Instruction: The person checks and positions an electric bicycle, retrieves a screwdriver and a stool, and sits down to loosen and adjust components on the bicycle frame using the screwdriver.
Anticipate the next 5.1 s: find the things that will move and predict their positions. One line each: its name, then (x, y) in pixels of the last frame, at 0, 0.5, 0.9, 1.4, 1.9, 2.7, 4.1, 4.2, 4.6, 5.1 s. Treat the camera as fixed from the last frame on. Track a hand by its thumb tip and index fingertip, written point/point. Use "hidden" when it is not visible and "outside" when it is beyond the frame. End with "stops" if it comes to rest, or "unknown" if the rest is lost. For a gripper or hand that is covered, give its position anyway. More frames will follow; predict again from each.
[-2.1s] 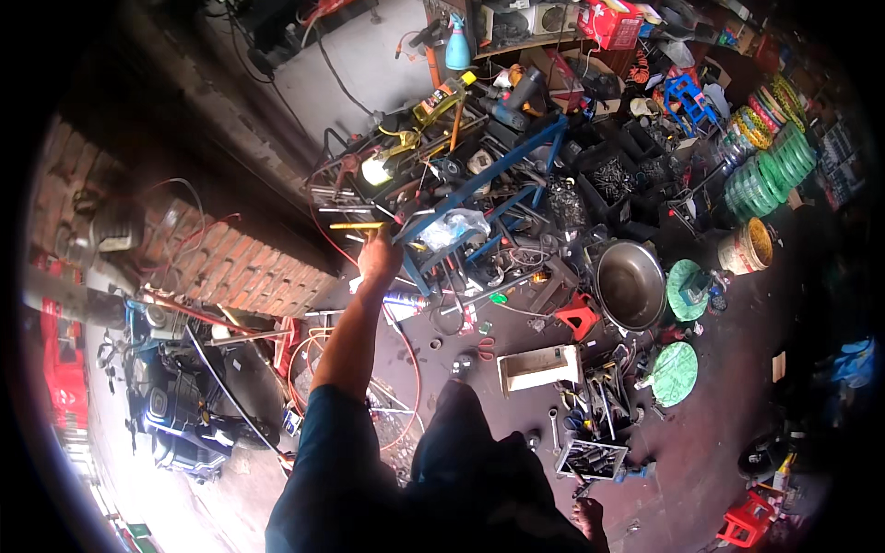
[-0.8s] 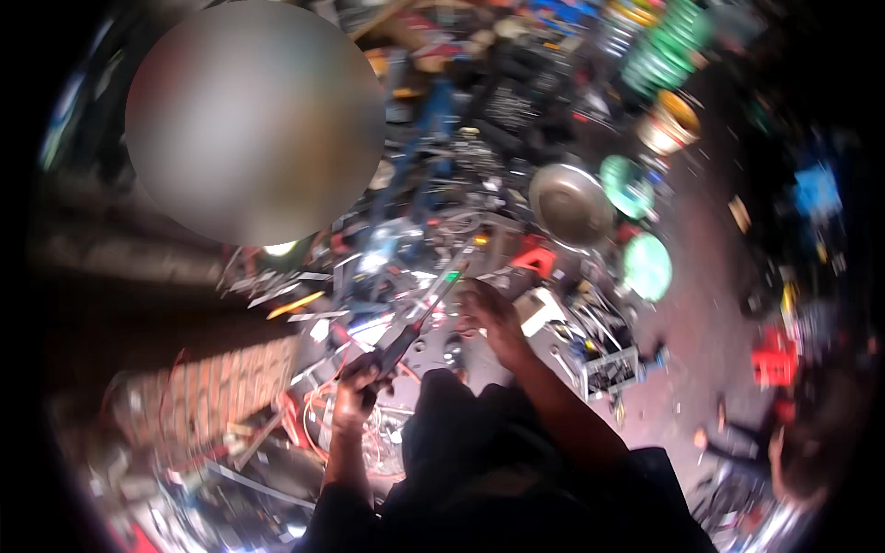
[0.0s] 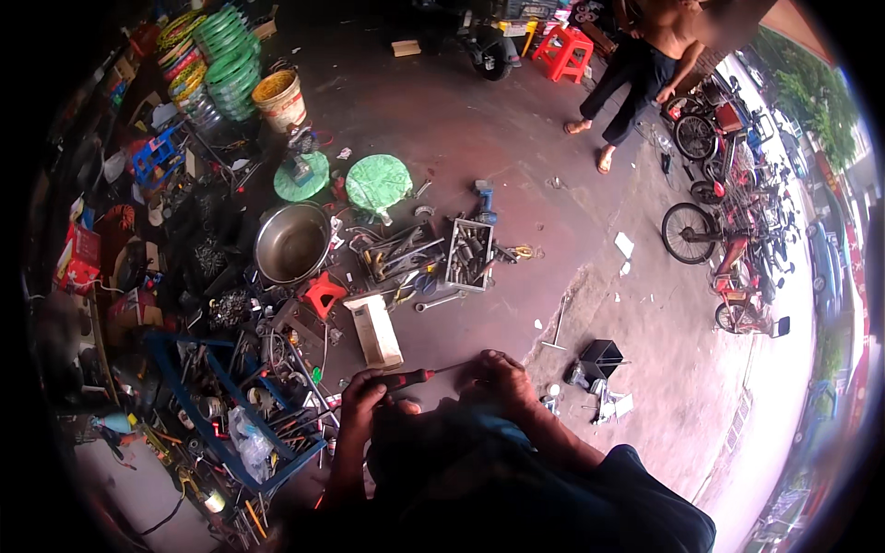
red and black screwdriver: (426, 375) (529, 323) (565, 286) (558, 233) (547, 213) hidden (491, 138) (487, 131) (483, 129) (477, 123)
left hand: (382, 388)/(382, 374) (482, 336)/(480, 330) (531, 301)/(527, 286) (541, 248)/(532, 242) (548, 230)/(539, 232) (528, 168)/(525, 170) (508, 136)/(511, 149) (506, 128)/(509, 143) (496, 116)/(499, 125) (487, 109)/(490, 119)
right hand: (486, 360)/(479, 356) (574, 312)/(562, 315) (605, 292)/(596, 296) (613, 322)/(604, 329) (653, 276)/(647, 280) (612, 166)/(611, 171) (459, 88)/(458, 89) (444, 91)/(443, 93) (394, 147)/(399, 146) (371, 170)/(372, 178)

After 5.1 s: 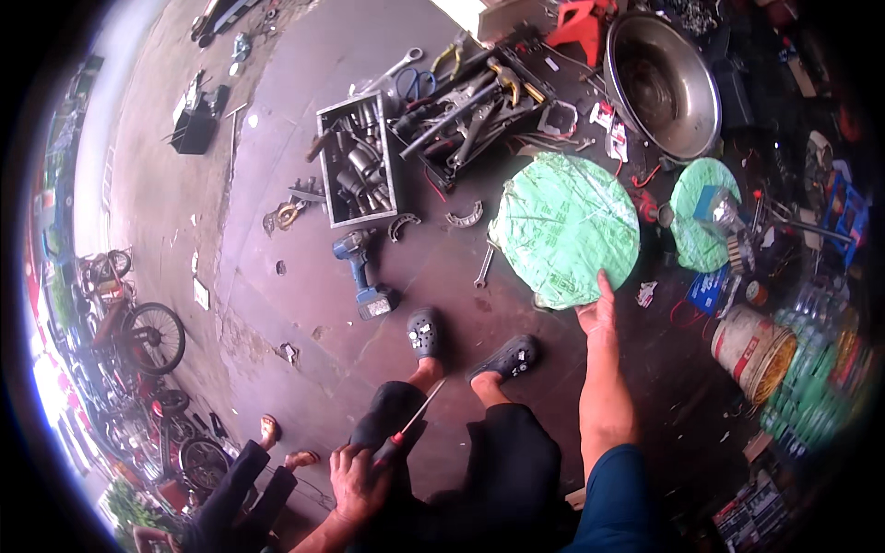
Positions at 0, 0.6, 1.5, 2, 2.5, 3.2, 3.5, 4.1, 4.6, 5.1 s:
red and black screwdriver: (400, 437) (296, 491) (175, 424) (187, 406) (117, 344) (103, 308) (98, 293) (96, 284) (105, 284) (112, 289)
green-topped rolling stool: (567, 229) (589, 406) (162, 209) (105, 162) (108, 155) (88, 169) (80, 210) (98, 252) (134, 225) hidden
left hand: (388, 473)/(371, 452) (313, 527)/(306, 514) (182, 442)/(192, 444) (186, 410)/(198, 416) (116, 348)/(124, 355) unknown
right hand: (601, 271)/(591, 264) (654, 391)/(652, 379) (176, 169)/(205, 152) (106, 129)/(119, 116) (114, 131)/(123, 117) (95, 152)/(96, 144) (86, 194)/(86, 190) (104, 238)/(108, 239) (138, 209)/(145, 209) (145, 217)/(150, 216)

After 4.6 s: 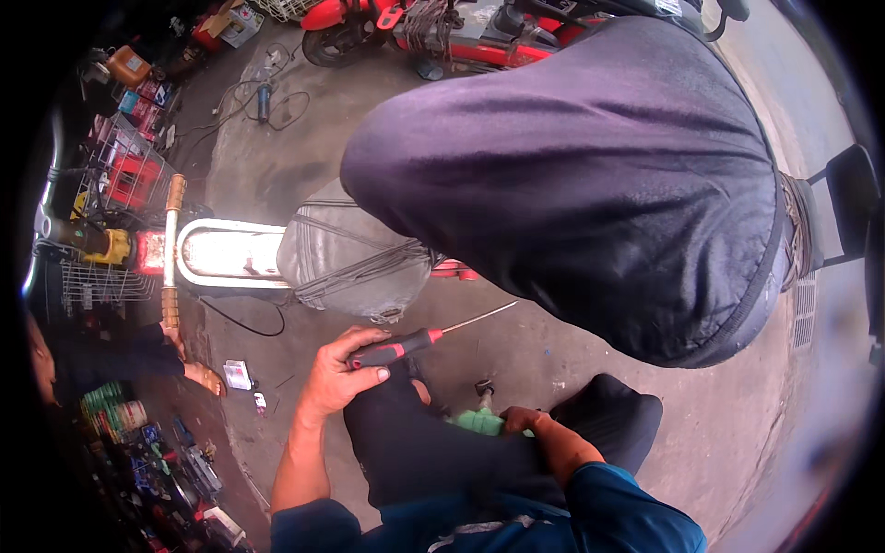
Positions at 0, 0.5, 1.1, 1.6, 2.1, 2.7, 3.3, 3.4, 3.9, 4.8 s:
red and black screwdriver: (434, 335) (434, 300) (448, 281) (449, 271) (440, 253) (446, 220) (432, 214) (433, 211) (431, 216) (446, 232)
left hand: (388, 372)/(385, 334) (389, 328)/(384, 300) (395, 299)/(396, 277) (390, 285)/(393, 274) (385, 268)/(390, 253) (365, 231)/(369, 204) (379, 221)/(381, 204) (386, 217)/(387, 204) (374, 218)/(376, 198) (369, 243)/(362, 222)
right hand: (505, 434)/(500, 423) (509, 401)/(507, 398) (553, 257)/(561, 237) (551, 236)/(563, 202) (542, 231)/(560, 203) (552, 234)/(562, 204) (548, 237)/(555, 210) (548, 235)/(555, 208) (544, 239)/(558, 206) (540, 255)/(568, 220)

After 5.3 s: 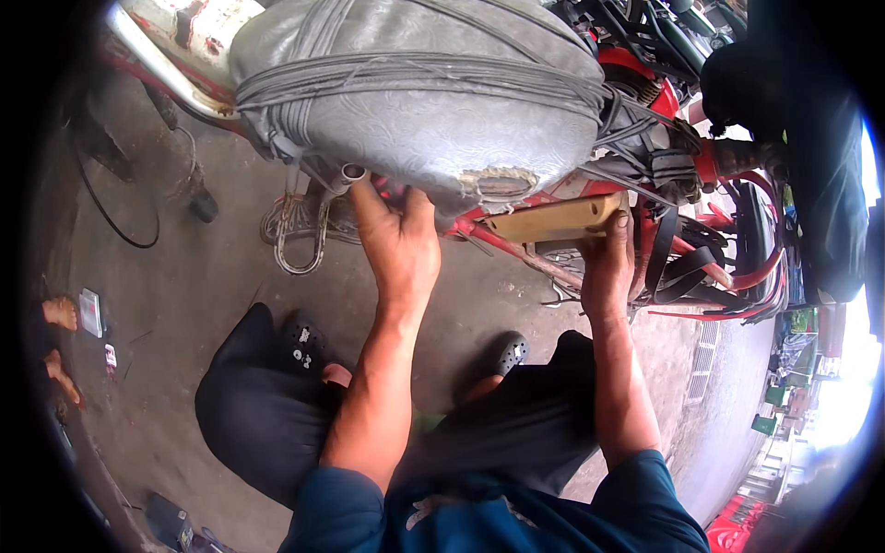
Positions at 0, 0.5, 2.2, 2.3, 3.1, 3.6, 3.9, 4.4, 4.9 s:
red and black screwdriver: (431, 205) (420, 226) (400, 283) (402, 275) (420, 211) (420, 210) (416, 207) (416, 209) (406, 205)
left hand: (408, 182)/(377, 158) (358, 199)/(333, 195) (351, 220)/(351, 210) (348, 214)/(350, 205) (357, 184)/(337, 171) (362, 176)/(335, 167) (361, 176)/(336, 172) (364, 180)/(349, 179) (358, 179)/(337, 172)

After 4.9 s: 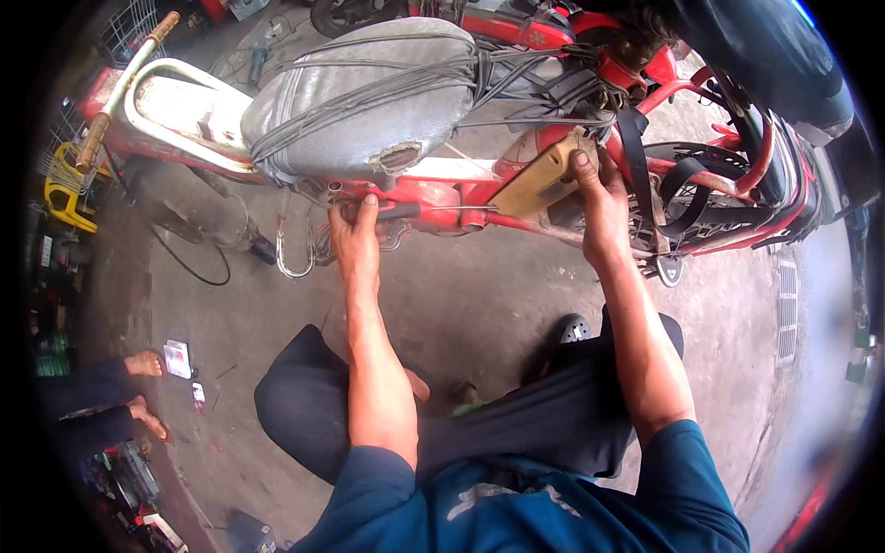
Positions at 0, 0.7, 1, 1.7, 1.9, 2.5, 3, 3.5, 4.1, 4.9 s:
left hand: (375, 197)/(363, 197) (364, 201)/(355, 199) (372, 201)/(359, 199) (357, 200)/(348, 195) (363, 199)/(356, 198) (364, 201)/(358, 198) (369, 199)/(360, 193) (357, 199)/(353, 192) stops
right hand: (586, 153)/(589, 145) (580, 155)/(579, 143) (576, 154)/(575, 146) (575, 154)/(570, 149) (576, 154)/(572, 148) (578, 153)/(572, 148) (578, 151)/(574, 147) (577, 153)/(571, 149) (576, 151)/(568, 145) (455, 228)/(450, 226)

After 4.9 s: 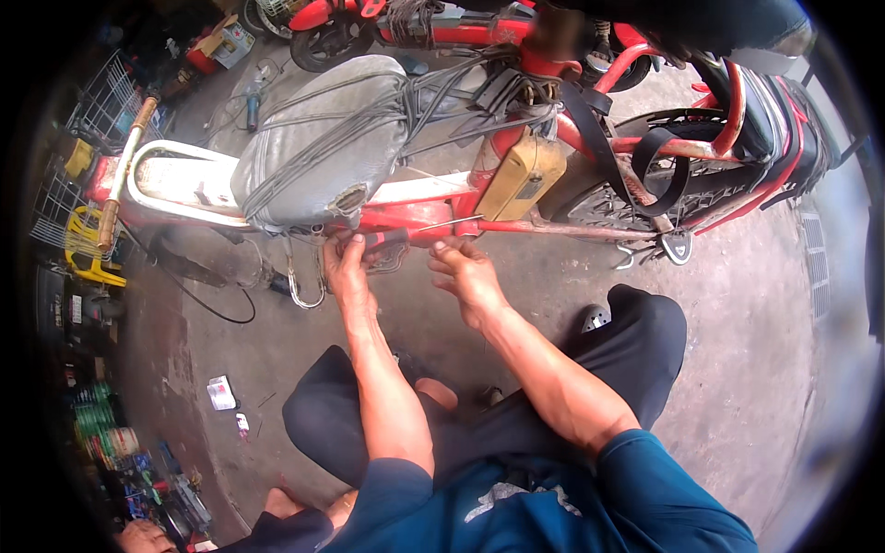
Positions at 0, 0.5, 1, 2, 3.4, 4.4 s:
right hand: (441, 244)/(438, 241) (400, 229)/(396, 228) (395, 220)/(397, 228) (396, 220)/(400, 233) (403, 218)/(397, 230) (423, 227)/(415, 241)

